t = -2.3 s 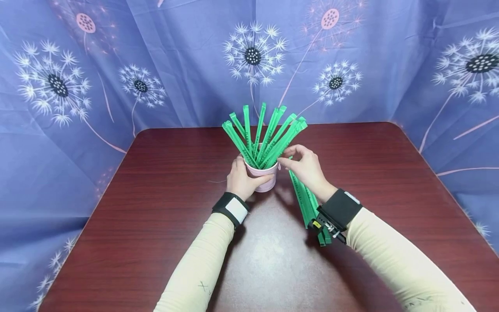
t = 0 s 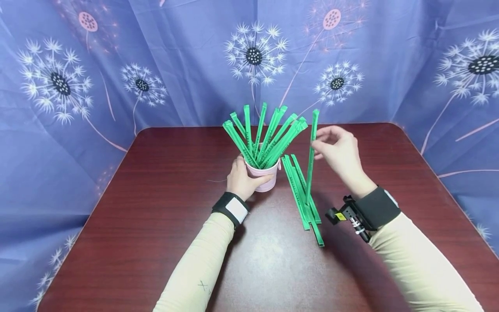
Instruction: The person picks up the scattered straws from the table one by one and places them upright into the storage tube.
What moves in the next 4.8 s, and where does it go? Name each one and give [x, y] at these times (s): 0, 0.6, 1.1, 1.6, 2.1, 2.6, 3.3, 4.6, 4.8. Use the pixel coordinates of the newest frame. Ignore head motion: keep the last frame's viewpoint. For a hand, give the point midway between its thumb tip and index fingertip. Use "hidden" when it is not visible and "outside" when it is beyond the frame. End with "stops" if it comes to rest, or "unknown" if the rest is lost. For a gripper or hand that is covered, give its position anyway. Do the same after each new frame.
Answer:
green wrapped straw: [312, 158] [314, 121] [294, 135] [284, 144] [282, 148] hidden hidden hidden hidden
green wrapped straw: [306, 188] [306, 188] [306, 188] [306, 188] [306, 188] [306, 188] [309, 188] [314, 131] [314, 124]
right hand: [316, 139] [328, 112] [306, 128] [293, 142] [289, 146] [297, 157] [307, 177] [313, 132] [313, 127]

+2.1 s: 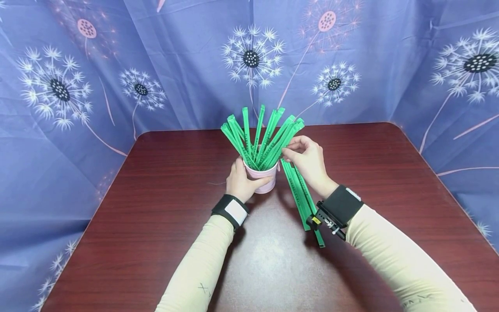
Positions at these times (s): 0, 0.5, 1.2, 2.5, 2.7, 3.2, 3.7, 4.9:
green wrapped straw: [306, 191] [306, 191] [308, 189] [312, 132] [311, 125] [306, 122] [298, 131] [284, 151]
right hand: [287, 147] [295, 158] [306, 178] [311, 133] [310, 128] [306, 125] [299, 132] [282, 159]

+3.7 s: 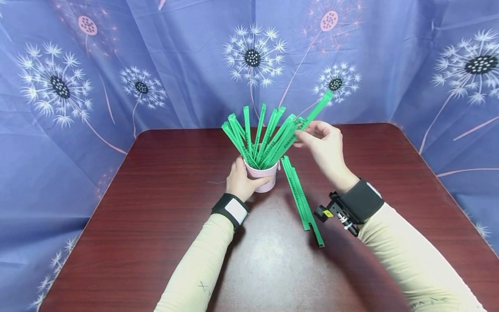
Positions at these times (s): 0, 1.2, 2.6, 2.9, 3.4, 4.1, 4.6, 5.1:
green wrapped straw: [299, 131] [284, 151] stops
green wrapped straw: [308, 206] [308, 206] [308, 206] [308, 206] [308, 206] [309, 205] [310, 204] [306, 161]
right hand: [301, 132] [283, 158] [303, 181] [304, 184] [302, 184] [300, 186] [300, 189] [307, 145]

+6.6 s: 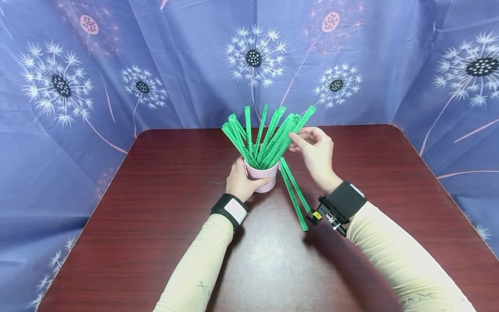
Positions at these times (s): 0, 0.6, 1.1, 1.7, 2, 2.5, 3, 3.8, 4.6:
green wrapped straw: [288, 139] [280, 145] [278, 149] hidden hidden hidden hidden hidden hidden
green wrapped straw: [298, 190] [298, 190] [298, 190] [298, 190] [298, 190] [301, 187] [311, 134] [296, 130] [276, 149]
right hand: [296, 133] [287, 144] [284, 150] [294, 175] [297, 179] [299, 177] [315, 131] [301, 129] [283, 153]

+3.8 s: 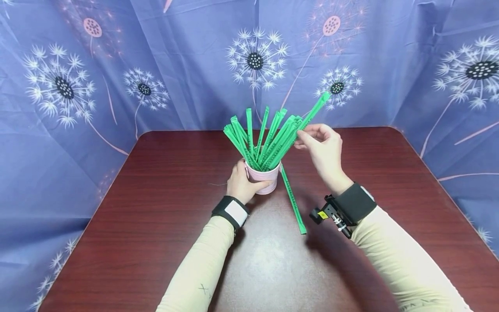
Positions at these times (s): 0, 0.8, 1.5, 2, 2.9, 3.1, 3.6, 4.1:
green wrapped straw: [298, 132] [277, 151] hidden hidden hidden hidden hidden hidden
green wrapped straw: [292, 198] [292, 198] [292, 198] [296, 198] [310, 149] [316, 128] [299, 130] [287, 142]
right hand: [302, 131] [284, 154] [290, 172] [295, 186] [313, 144] [317, 128] [302, 131] [292, 143]

